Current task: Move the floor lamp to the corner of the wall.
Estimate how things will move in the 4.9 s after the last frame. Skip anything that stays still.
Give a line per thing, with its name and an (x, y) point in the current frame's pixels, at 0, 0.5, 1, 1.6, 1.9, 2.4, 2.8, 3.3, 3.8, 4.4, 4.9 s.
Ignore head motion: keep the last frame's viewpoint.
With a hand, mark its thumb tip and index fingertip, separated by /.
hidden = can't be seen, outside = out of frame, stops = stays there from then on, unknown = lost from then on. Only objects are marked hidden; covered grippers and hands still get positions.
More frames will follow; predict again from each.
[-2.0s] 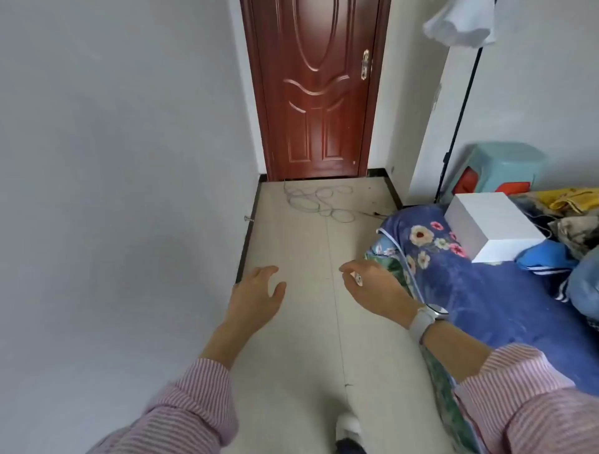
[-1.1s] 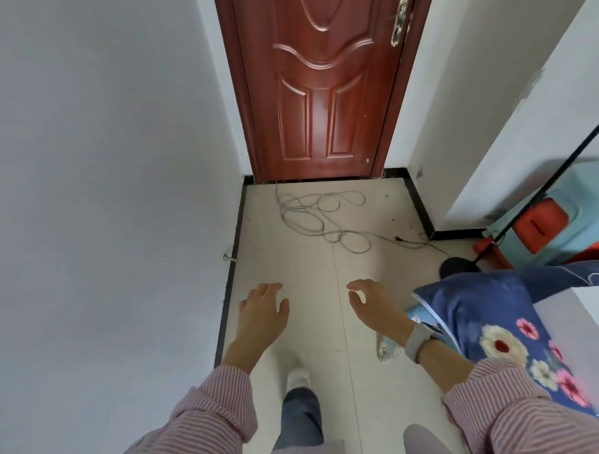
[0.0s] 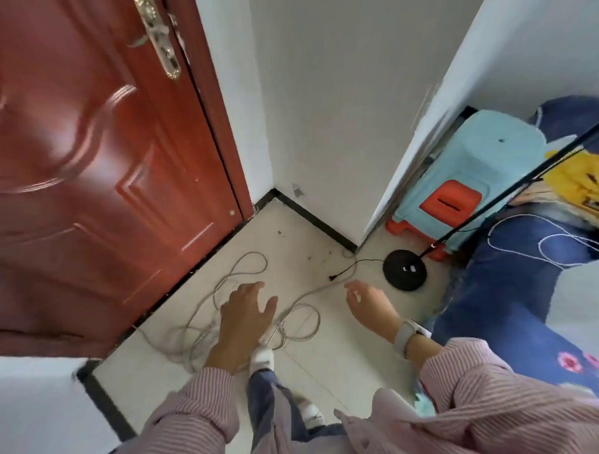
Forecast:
black floor lamp: (505, 194) (505, 194) (505, 194) (518, 197) (522, 211) (532, 262) (568, 334) outside hidden hidden hidden
black lamp power cord: (477, 227) (477, 227) (477, 227) (504, 220) (501, 238) (524, 265) (551, 332) outside hidden hidden hidden
left hand: (273, 296)/(262, 281) (351, 196)/(353, 187) (422, 210)/(426, 202) (456, 216)/(461, 208) (466, 237)/(474, 226) (490, 286)/(480, 281) (503, 353)/(492, 342) outside outside unknown
right hand: (350, 293)/(343, 288) (402, 232)/(402, 231) (473, 213)/(506, 222) (515, 204)/(502, 205) (522, 222)/(508, 218) (564, 258)/(556, 255) outside outside unknown

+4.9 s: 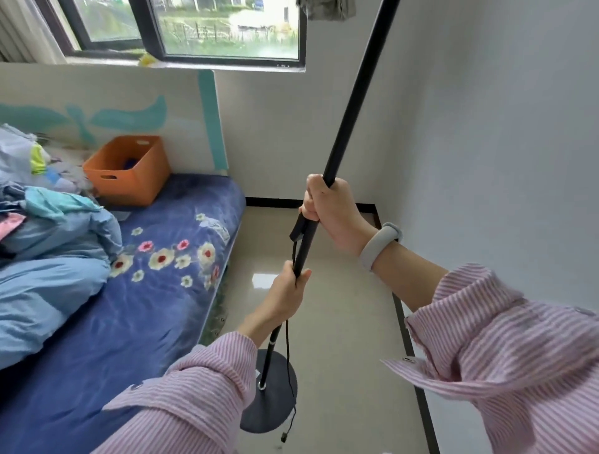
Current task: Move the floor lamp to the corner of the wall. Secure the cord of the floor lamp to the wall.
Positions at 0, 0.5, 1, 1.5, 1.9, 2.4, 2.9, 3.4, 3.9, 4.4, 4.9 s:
black floor lamp: (311, 227) (311, 135) (326, 100) (338, 94) (349, 104) (355, 133) (358, 144) (372, 89) stops
black lamp power cord: (297, 230) (302, 130) (319, 97) (332, 92) (343, 102) (350, 132) (352, 143) (366, 119) (374, 101) (359, 101) (334, 123)
left hand: (307, 272)/(299, 280) (311, 171)/(306, 175) (324, 130)/(320, 134) (337, 122)/(333, 124) (347, 130)/(345, 132) (355, 155)/(354, 155) (357, 162)/(356, 164) (354, 118)/(356, 116) (370, 73)/(376, 71) (362, 90)/(365, 90) (334, 123)/(333, 126)
right hand: (309, 189)/(324, 194) (310, 108)/(317, 107) (326, 81)/(330, 80) (337, 81)/(341, 79) (348, 94)/(350, 91) (354, 124)/(355, 124) (355, 133)/(355, 137) (368, 109)/(365, 112) (375, 94)/(373, 96) (360, 102)/(363, 103) (348, 133)/(350, 132)

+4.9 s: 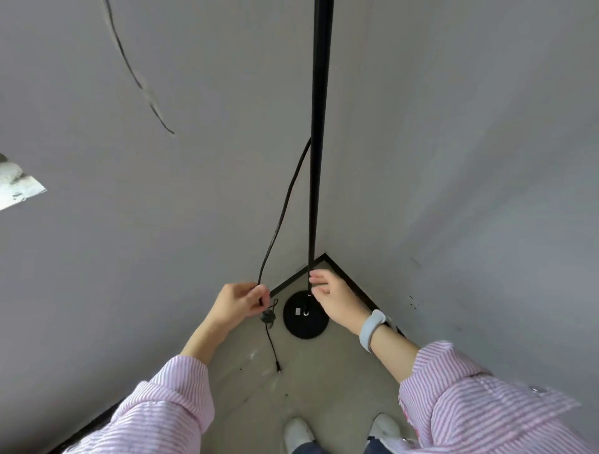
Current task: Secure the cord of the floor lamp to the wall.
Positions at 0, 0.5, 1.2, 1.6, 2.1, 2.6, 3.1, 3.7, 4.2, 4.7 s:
black floor lamp: (314, 183) (314, 183) (317, 178) (303, 171) (304, 176) (306, 165) stops
black lamp power cord: (261, 286) (276, 289) (326, 251) (329, 244) (329, 236) (357, 268) (380, 265) (389, 276) (406, 260) (410, 262)
left hand: (264, 288)/(269, 302) (224, 243)/(234, 246) (322, 199)/(325, 197) (305, 187)/(305, 186) (306, 194)/(298, 181) (314, 249)/(326, 244) (343, 239)/(351, 241) (421, 297)/(427, 281) (388, 260)/(387, 254) (387, 253)/(393, 257)
right hand: (313, 289)/(307, 272) (332, 337)/(338, 349) (384, 279)/(378, 289) (391, 263)/(383, 272) (393, 248)/(381, 250) (412, 305)/(403, 307) (438, 309)/(432, 316) (440, 306)/(434, 313) (450, 308)/(446, 309) (433, 277)/(432, 277)

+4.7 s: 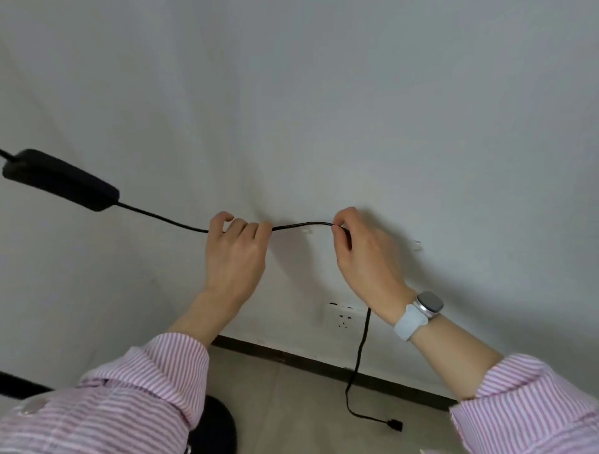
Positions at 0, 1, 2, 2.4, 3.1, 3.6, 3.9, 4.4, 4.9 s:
black lamp power cord: (285, 227) (300, 226) (379, 236) (383, 236) (409, 234) (406, 229) (410, 226) (413, 225) (422, 217)
left hand: (240, 239)/(255, 239) (246, 213)/(247, 213) (367, 239)/(363, 240) (365, 238)/(362, 246) (423, 292)/(419, 291) (401, 294)/(397, 298) (374, 329)/(376, 331) (384, 366)/(391, 374) (334, 374)/(338, 381)
right hand: (338, 224)/(336, 227) (396, 292)/(395, 301) (436, 238)/(452, 250) (451, 304)/(441, 308) (432, 312)/(444, 328) (422, 323)/(420, 335) (402, 335)/(395, 330) (393, 333)/(388, 329) (373, 344)/(371, 340)

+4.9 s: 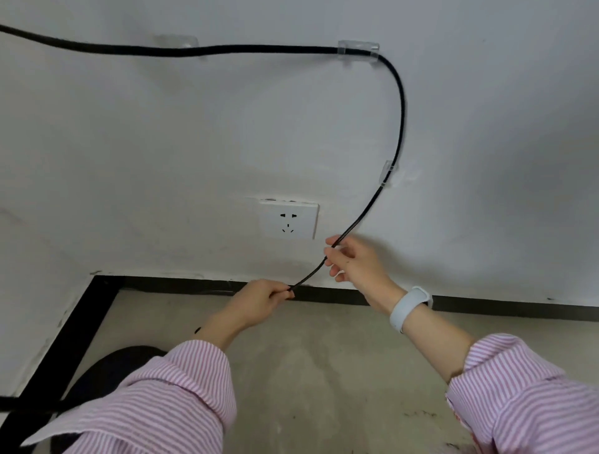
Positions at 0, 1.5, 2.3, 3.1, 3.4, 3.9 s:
black lamp power cord: (379, 57) (391, 208) (393, 206) (389, 58) (334, 62) (192, 63)
left hand: (286, 291)/(292, 298) (278, 275)/(279, 281) (283, 265)/(281, 266) (264, 244)/(268, 237) (210, 167)/(216, 154) (64, 50)/(98, 20)
right hand: (328, 245)/(325, 242) (339, 264)/(333, 264) (355, 264)/(349, 267) (319, 266)/(314, 272) (271, 177)/(262, 177) (224, 51)/(219, 35)

